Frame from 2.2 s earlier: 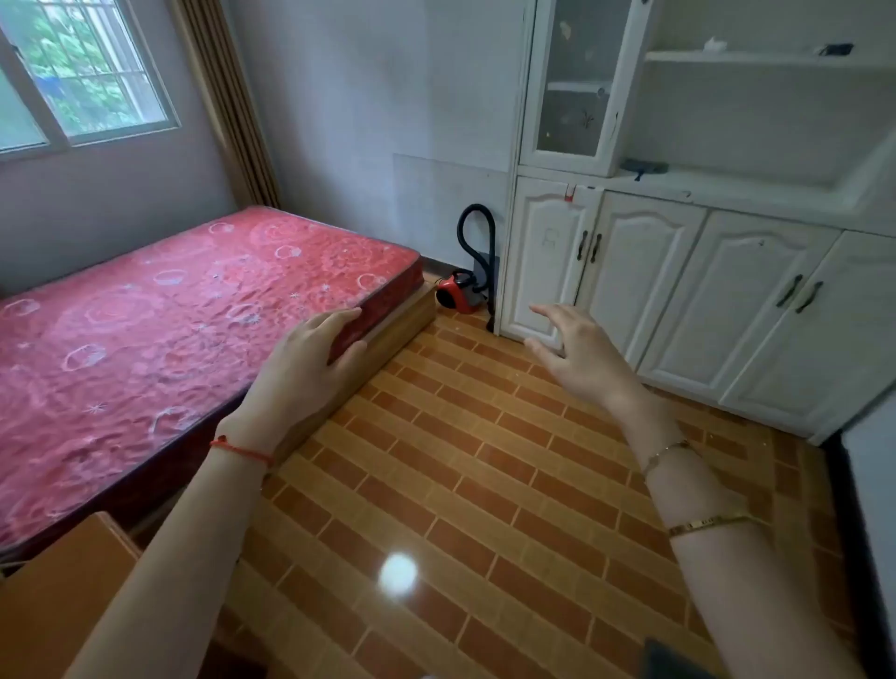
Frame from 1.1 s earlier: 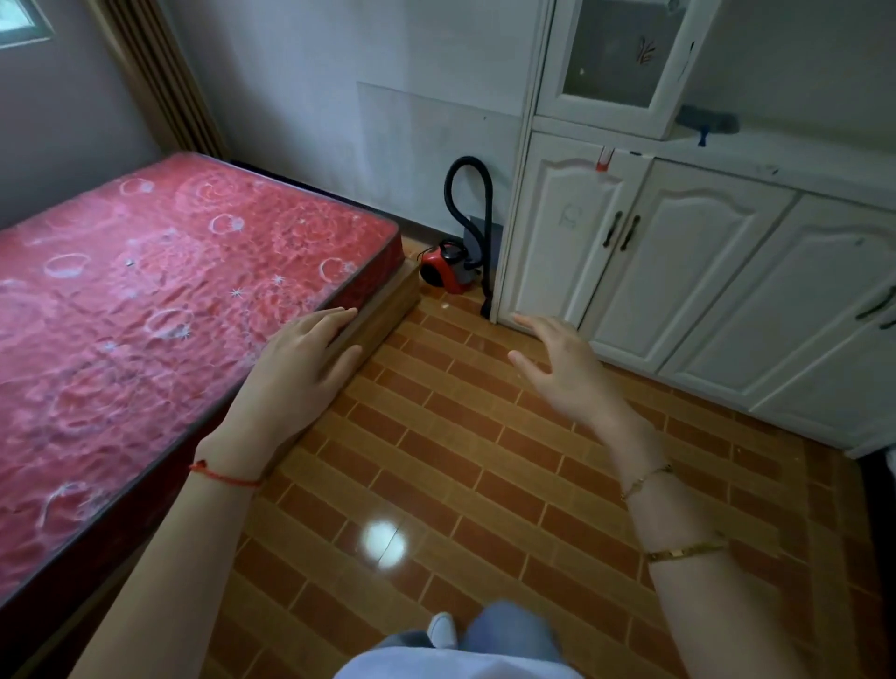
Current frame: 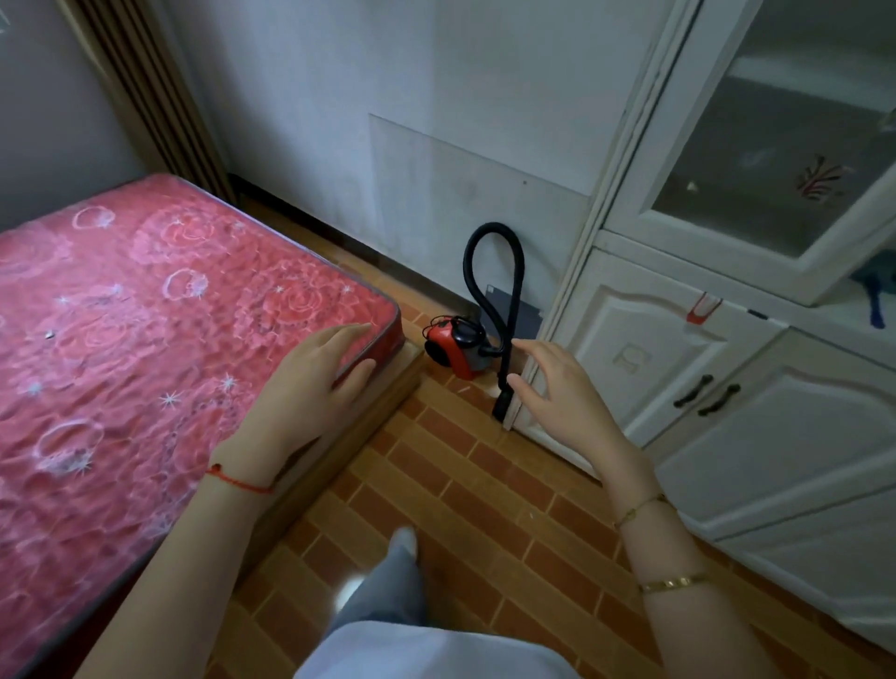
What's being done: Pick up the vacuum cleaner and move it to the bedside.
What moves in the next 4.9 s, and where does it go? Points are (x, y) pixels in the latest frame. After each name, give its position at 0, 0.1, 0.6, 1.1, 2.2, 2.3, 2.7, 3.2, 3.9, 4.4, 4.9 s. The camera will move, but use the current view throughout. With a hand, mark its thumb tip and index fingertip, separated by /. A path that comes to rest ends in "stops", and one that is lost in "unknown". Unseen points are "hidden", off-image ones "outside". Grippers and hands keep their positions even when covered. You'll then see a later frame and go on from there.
black vacuum hose with wand and nozzle: (511, 315) (511, 315) (511, 315) (511, 315) (511, 315) (511, 315) (511, 315) (519, 303) (515, 301) stops
left hand: (370, 361)/(368, 328) (369, 335)/(369, 305) (379, 197)/(382, 180) (408, 176)/(413, 164) (452, 283)/(456, 274) (452, 296)/(455, 286) (456, 323)/(463, 308) (459, 333)/(476, 314) (458, 329)/(464, 318) (457, 326)/(467, 315) (455, 319)/(459, 320)
right hand: (510, 372)/(514, 339) (500, 348)/(505, 317) (466, 224)/(473, 206) (479, 209)/(489, 198) (485, 298)/(519, 288) (482, 306)/(518, 296) (488, 315)/(518, 304) (496, 314)/(511, 307) (493, 313)/(506, 308) stops

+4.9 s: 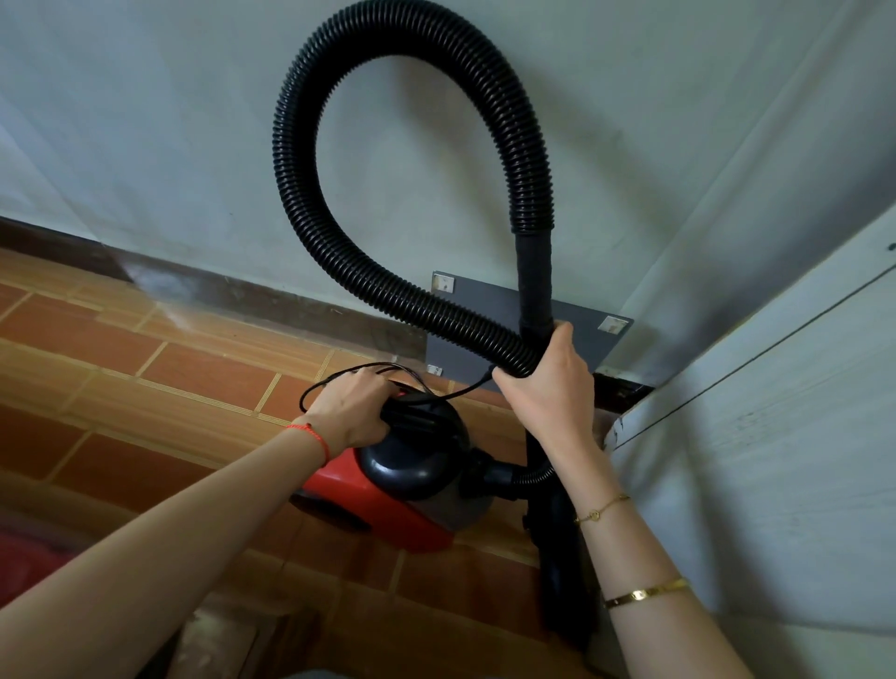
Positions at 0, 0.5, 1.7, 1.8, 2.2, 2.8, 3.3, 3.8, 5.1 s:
red and black vacuum cleaner: (399, 462) (333, 423) hidden hidden hidden hidden hidden hidden hidden
black vacuum hose with wand and nozzle: (535, 294) outside hidden hidden hidden hidden hidden hidden hidden
black power plug with cord: (489, 375) (499, 202) hidden hidden hidden hidden hidden hidden hidden
left hand: (376, 415)/(389, 408) (268, 303)/(319, 283) unknown
right hand: (495, 362)/(535, 341) (555, 96)/(639, 34) unknown

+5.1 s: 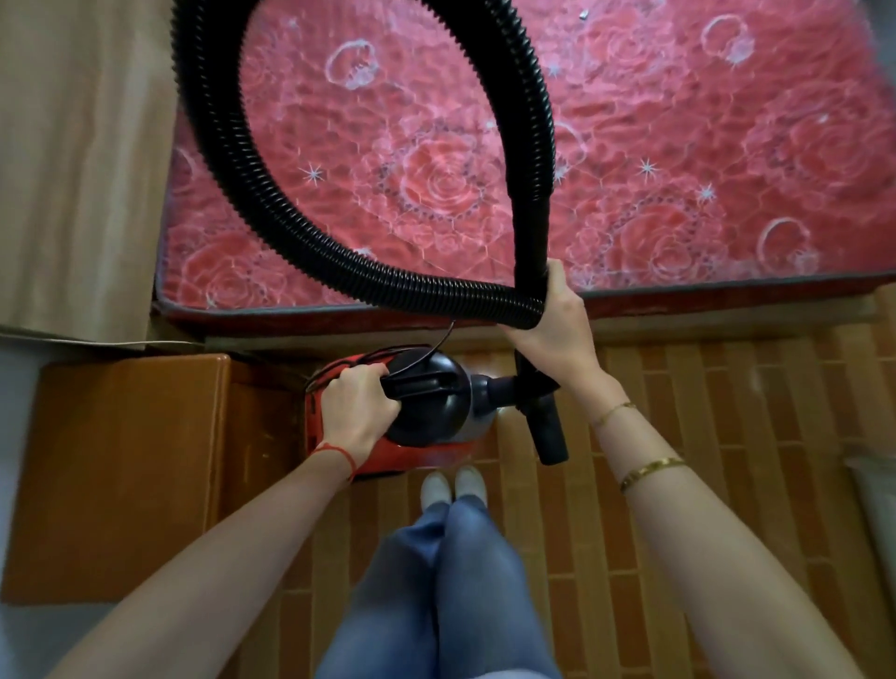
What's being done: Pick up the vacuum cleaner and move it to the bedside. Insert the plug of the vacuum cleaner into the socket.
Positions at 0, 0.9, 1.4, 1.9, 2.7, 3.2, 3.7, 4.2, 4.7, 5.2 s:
red and black vacuum cleaner: (409, 409) (433, 400) stops
black vacuum hose with wand and nozzle: (531, 252) (514, 306) (515, 311) (504, 313) stops
black power plug with cord: (454, 323) (461, 343) (475, 342) (463, 362) (407, 365) (364, 368) (320, 360) (325, 388) (326, 397) (332, 401)
left hand: (389, 399)/(390, 393) (421, 396)/(422, 391) (422, 398)/(422, 392) (424, 397)/(420, 391) (366, 418)/(362, 423) (339, 440)/(334, 445) (306, 444)/(307, 436) (319, 435)/(312, 423) (330, 416)/(310, 401) (338, 410)/(316, 394)
right hand: (499, 313)/(527, 282) (486, 347)/(500, 332) (485, 346)/(500, 332) (475, 352)/(498, 330) (412, 394)/(418, 400) (363, 391)/(357, 403) (326, 378)/(325, 380) (338, 389)/(342, 388) (322, 391)/(323, 388) (327, 395)/(328, 391)

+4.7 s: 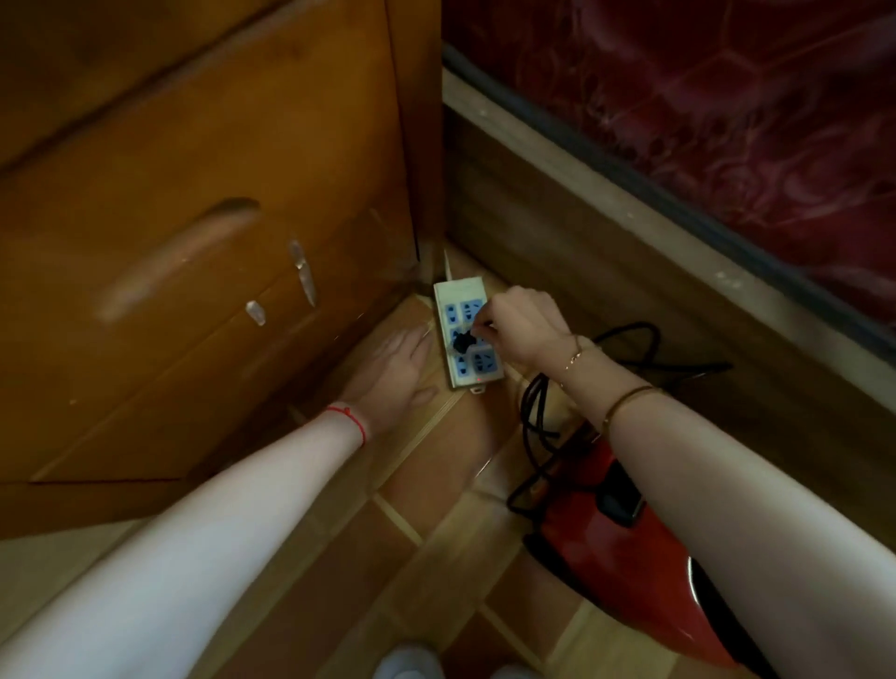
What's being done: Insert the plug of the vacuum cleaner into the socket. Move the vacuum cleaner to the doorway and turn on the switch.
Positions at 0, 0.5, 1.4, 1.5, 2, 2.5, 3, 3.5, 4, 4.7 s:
red and black vacuum cleaner: (665, 553) (665, 553) (665, 553) (665, 553) (665, 553) (665, 553) (665, 553) (665, 553) (678, 548) (749, 645)
black vacuum hose with wand and nozzle: (893, 672) (893, 672) (893, 672) (893, 672) (893, 672) (893, 672) (893, 672) (893, 672) outside outside
black power plug with cord: (463, 342) (466, 358) (462, 367) stops
left hand: (439, 382)/(433, 322) (459, 384)/(449, 322) (460, 382)/(447, 322) (456, 382)/(444, 323) (500, 362)/(496, 265) unknown
right hand: (473, 322)/(475, 322) (474, 338)/(478, 336) (464, 347)/(470, 339) (448, 342)/(473, 338) (597, 264)/(618, 212) unknown

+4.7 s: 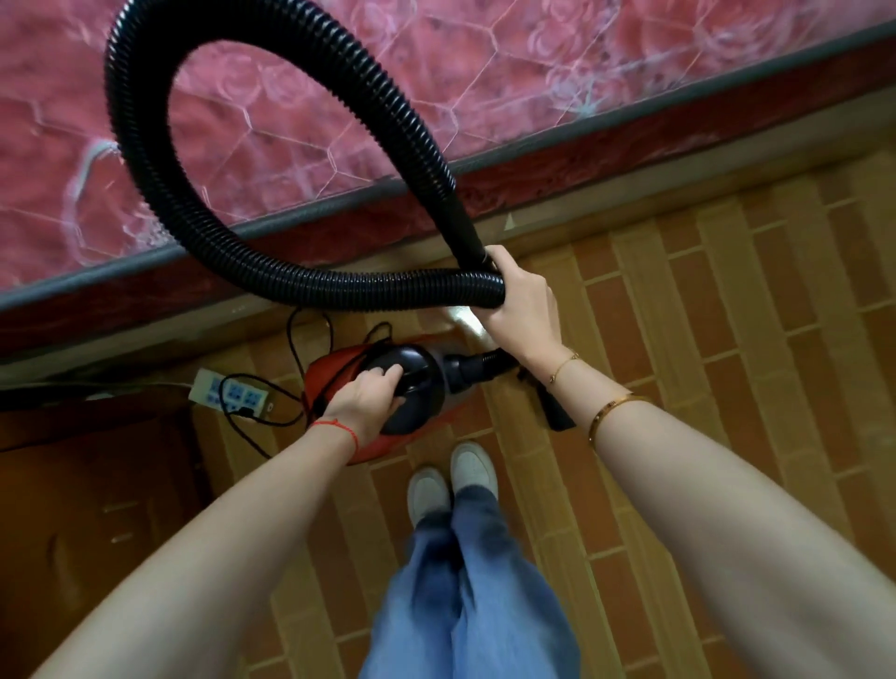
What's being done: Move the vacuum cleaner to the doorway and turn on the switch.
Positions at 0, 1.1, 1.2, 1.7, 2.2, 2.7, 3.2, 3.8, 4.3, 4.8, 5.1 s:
red and black vacuum cleaner: (388, 393) (655, 516) (680, 553) outside outside outside outside outside outside outside outside
black vacuum hose with wand and nozzle: (462, 238) outside outside outside outside outside outside outside outside outside outside
left hand: (400, 394)/(395, 373) (750, 610)/(752, 568) (783, 662)/(783, 618) outside outside outside outside outside outside outside outside
right hand: (480, 300)/(477, 258) outside outside outside outside outside outside outside outside outside outside

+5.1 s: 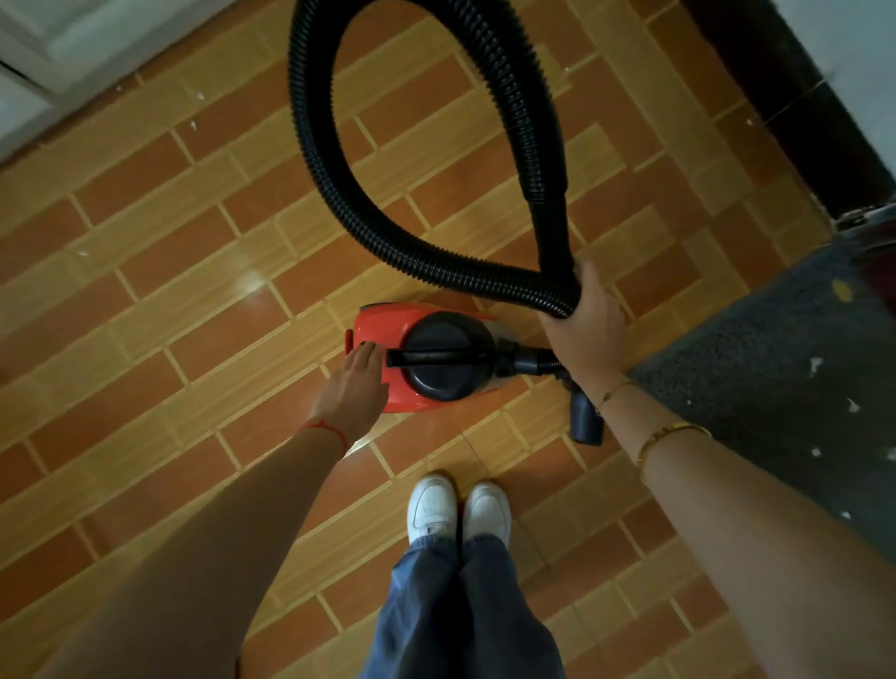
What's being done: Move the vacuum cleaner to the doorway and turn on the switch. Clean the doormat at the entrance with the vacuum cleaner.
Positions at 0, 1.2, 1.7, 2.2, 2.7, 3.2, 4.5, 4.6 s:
black vacuum hose with wand and nozzle: (553, 241) (542, 242) (546, 241) (567, 232) (621, 180) (718, 212) (572, 343) (592, 348)
left hand: (387, 376)/(378, 335) (371, 397)/(361, 337) (378, 386)/(382, 347) (402, 239)/(404, 243) (416, 185)/(376, 173) outside (569, 349)/(536, 329) (592, 352)/(551, 329)
right hand: (539, 297)/(557, 267) (529, 295)/(553, 263) (523, 301)/(553, 267) (514, 306)/(561, 257) (582, 193)/(602, 154) (647, 251)/(657, 227) (557, 358)/(557, 321) (575, 366)/(573, 332)

